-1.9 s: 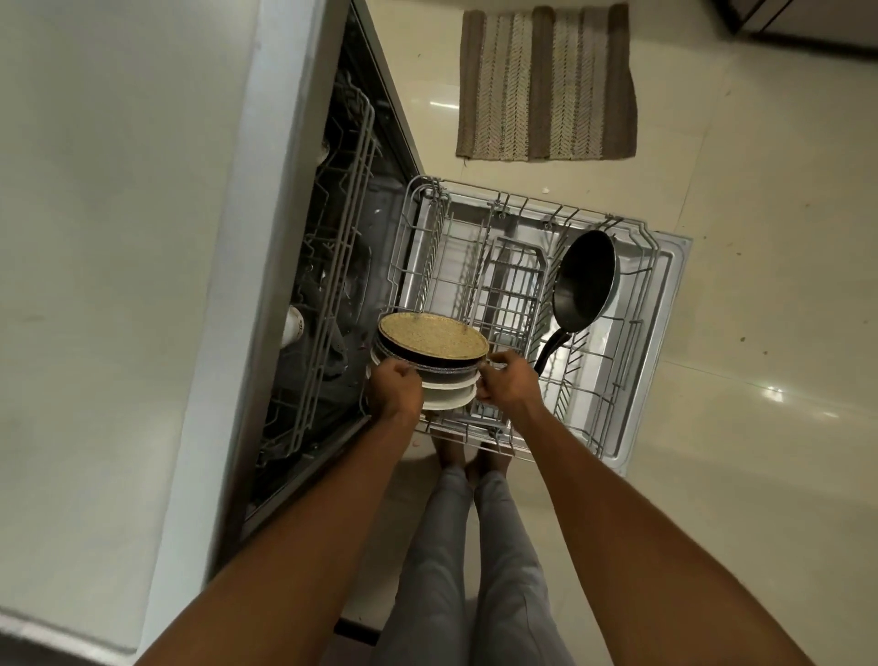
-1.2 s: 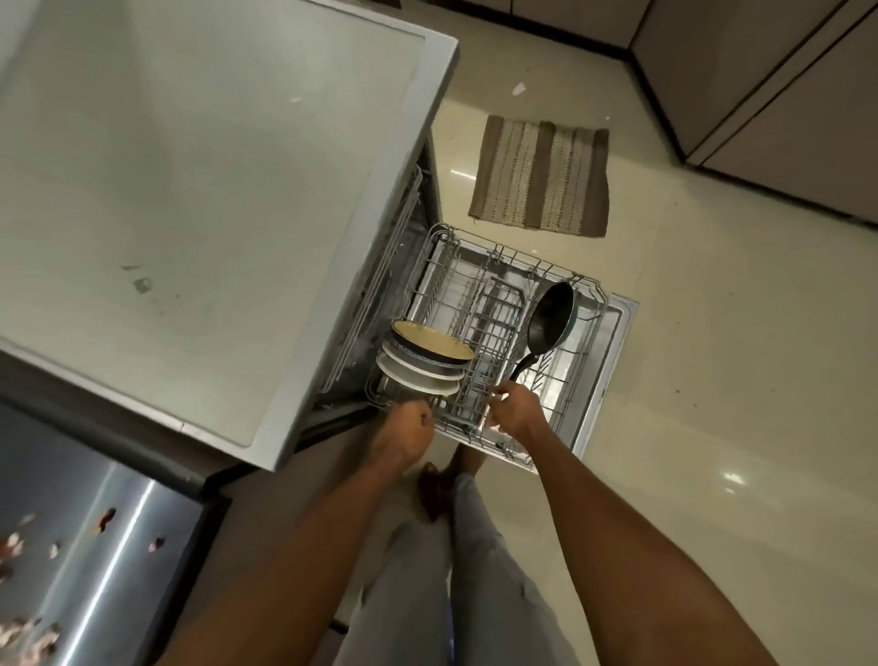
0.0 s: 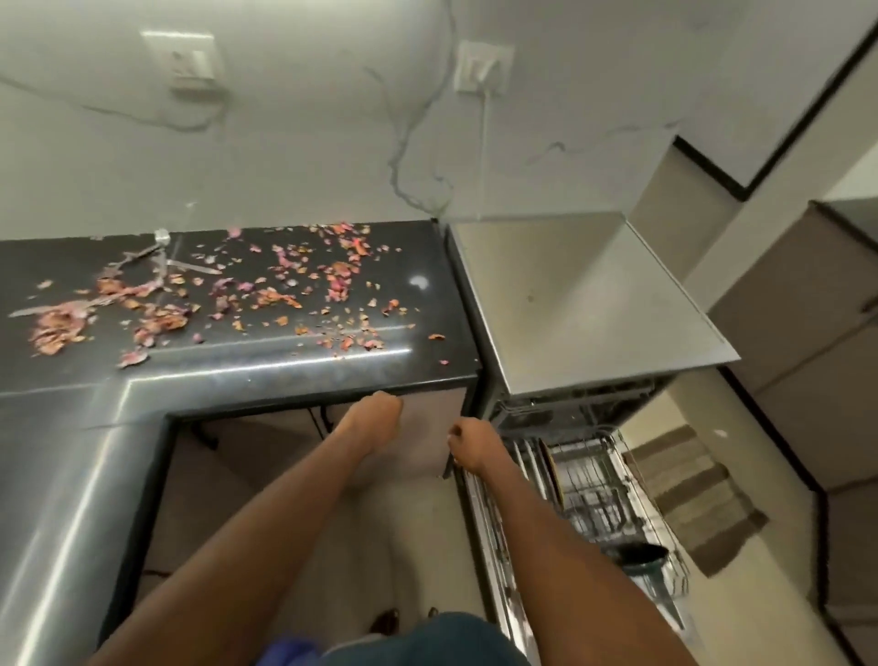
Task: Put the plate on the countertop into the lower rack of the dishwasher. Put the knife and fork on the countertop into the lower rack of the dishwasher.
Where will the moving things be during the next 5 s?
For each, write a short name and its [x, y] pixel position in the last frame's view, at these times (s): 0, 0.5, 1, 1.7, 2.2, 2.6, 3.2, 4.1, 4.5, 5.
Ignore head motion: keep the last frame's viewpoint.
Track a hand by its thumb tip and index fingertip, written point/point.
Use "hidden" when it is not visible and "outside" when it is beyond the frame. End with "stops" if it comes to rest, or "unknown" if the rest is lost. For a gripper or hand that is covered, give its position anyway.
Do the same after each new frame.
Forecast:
silver metal fork: [139, 254] [139, 254] [139, 254] [139, 254] [139, 254] [139, 254] [125, 263] [195, 290] [247, 304] [339, 332]
left hand: [391, 415]/[392, 419] [316, 461]/[317, 461] [223, 408]/[228, 415] [172, 340]/[181, 351] [137, 311]/[143, 317] [87, 285]/[98, 290] [87, 281]/[87, 282] [145, 293]/[150, 288] [201, 289]/[205, 289] [307, 314]/[308, 314]
right hand: [454, 440]/[453, 450] [376, 437]/[373, 450] [290, 398]/[286, 409] [224, 323]/[232, 333] [179, 301]/[179, 301] [159, 292]/[160, 288] [170, 307]/[169, 301] [197, 282]/[201, 269] [259, 303]/[256, 302] [348, 331]/[349, 335]

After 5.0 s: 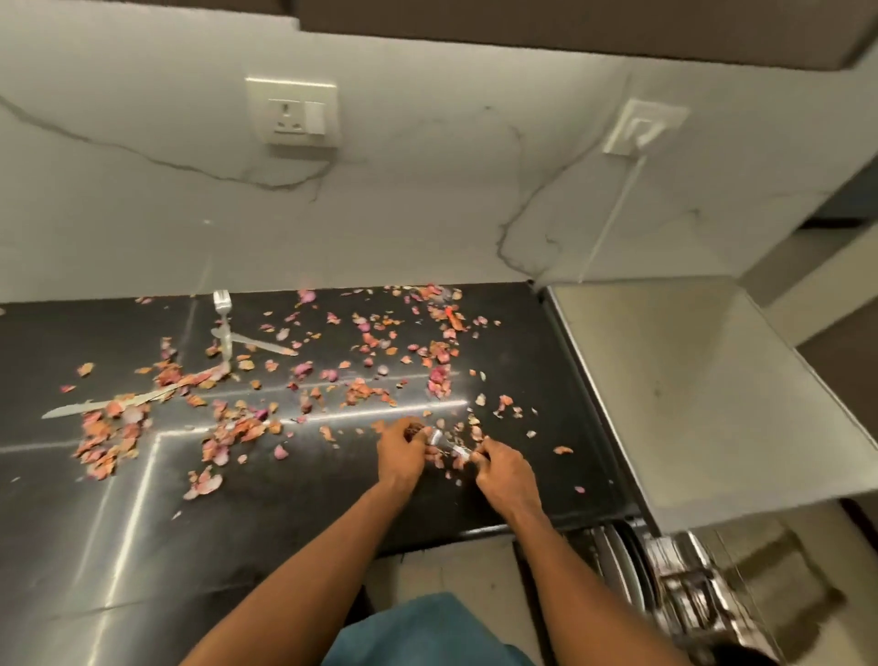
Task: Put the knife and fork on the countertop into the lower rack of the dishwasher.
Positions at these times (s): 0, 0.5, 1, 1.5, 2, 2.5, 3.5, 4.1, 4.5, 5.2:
silver metal fork: [454, 446] [597, 570] outside outside outside outside outside outside [709, 612] [683, 594]
left hand: [426, 433]/[429, 435] [571, 552]/[578, 556] outside outside outside outside outside outside [689, 631]/[689, 629] [661, 601]/[658, 597]
right hand: [478, 459]/[476, 462] [631, 597]/[628, 603] outside outside outside outside outside [816, 665]/[808, 662] [733, 612]/[728, 608] [707, 600]/[701, 590]

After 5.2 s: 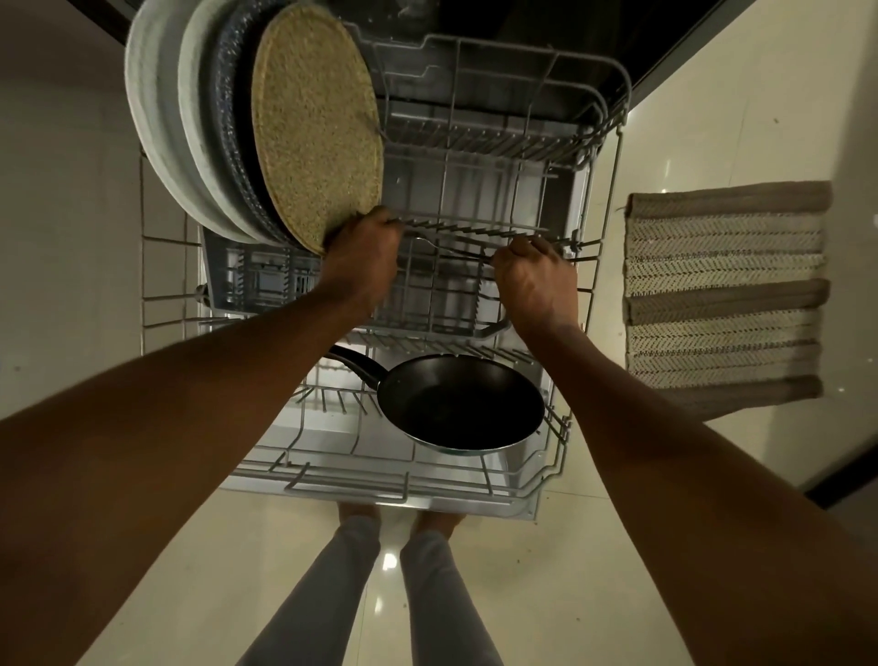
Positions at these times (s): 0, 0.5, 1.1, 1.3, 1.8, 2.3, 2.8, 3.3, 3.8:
left hand: [386, 246]/[392, 242] [379, 262]/[387, 250] [383, 250]/[388, 235] [384, 268]/[397, 242] [353, 357]/[366, 339] unknown
right hand: [508, 283]/[506, 262] [511, 276]/[505, 261] [508, 297]/[502, 253] [511, 315]/[507, 268] [490, 354]/[495, 321] unknown

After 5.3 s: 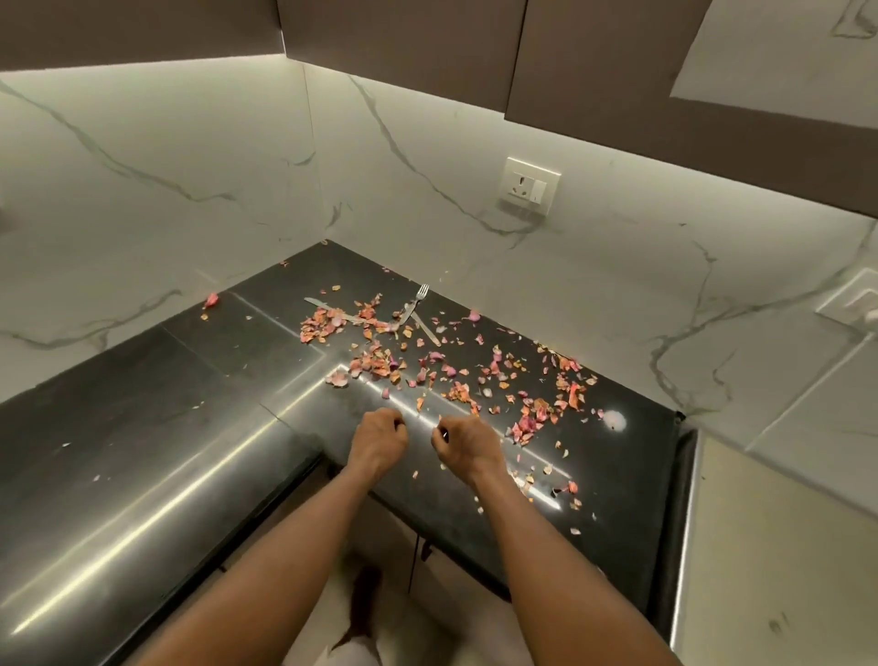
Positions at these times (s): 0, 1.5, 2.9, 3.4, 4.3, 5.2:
silver metal fork: [412, 306] [412, 297] [439, 341] [447, 406] [463, 626] outside
left hand: [397, 426]/[401, 438] [401, 311]/[398, 311] [442, 372]/[443, 371] [451, 400]/[446, 391] [438, 594]/[441, 587] outside
right hand: [436, 427]/[444, 438] [420, 330]/[420, 339] [439, 373]/[432, 370] [450, 438]/[445, 439] outside/[477, 662] outside

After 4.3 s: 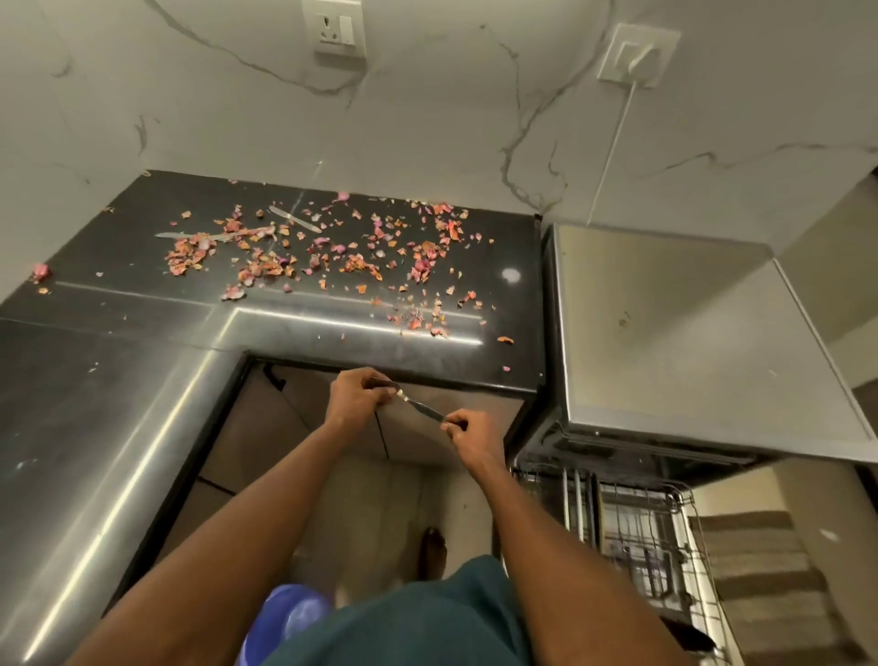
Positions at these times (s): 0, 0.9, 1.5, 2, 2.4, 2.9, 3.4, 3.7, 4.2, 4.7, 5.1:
silver metal fork: [420, 406] outside outside outside outside outside outside [717, 622] [662, 576] [641, 560] [641, 559]
left hand: [392, 394]/[392, 387] outside outside outside outside outside [722, 657]/[723, 656] [681, 629]/[683, 614] [628, 589]/[631, 579] [611, 571]/[612, 558] [609, 567]/[610, 560]
right hand: [442, 428]/[439, 426] outside outside outside outside outside outside [753, 629]/[747, 628] [686, 580]/[683, 580] [666, 561]/[665, 561] [668, 564]/[663, 562]

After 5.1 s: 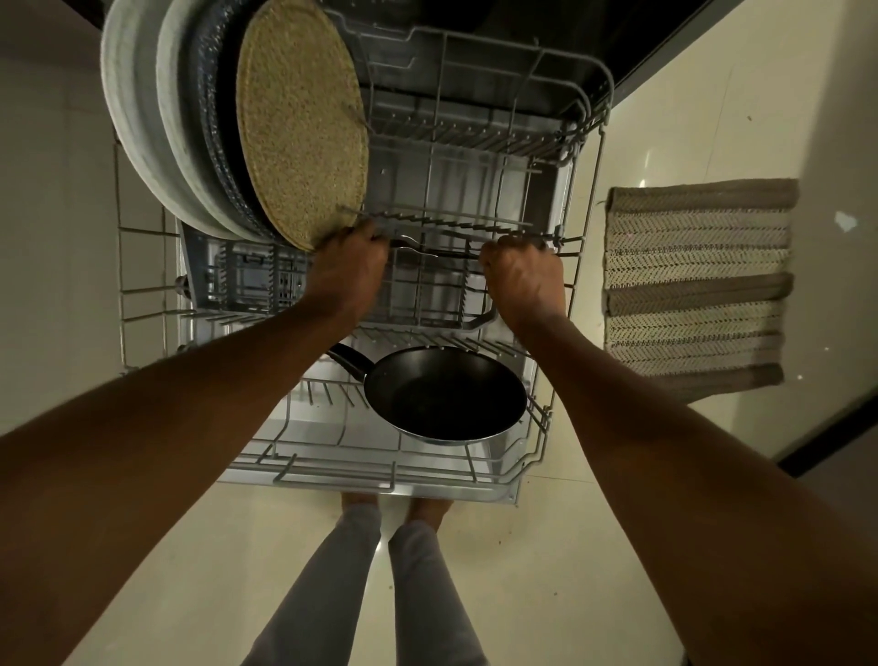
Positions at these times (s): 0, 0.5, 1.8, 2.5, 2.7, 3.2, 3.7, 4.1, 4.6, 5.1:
left hand: [360, 268]/[370, 255] [359, 270]/[371, 255] [297, 389]/[305, 394] unknown
right hand: [495, 262]/[490, 258] [496, 267]/[491, 256] [505, 392]/[502, 358] unknown

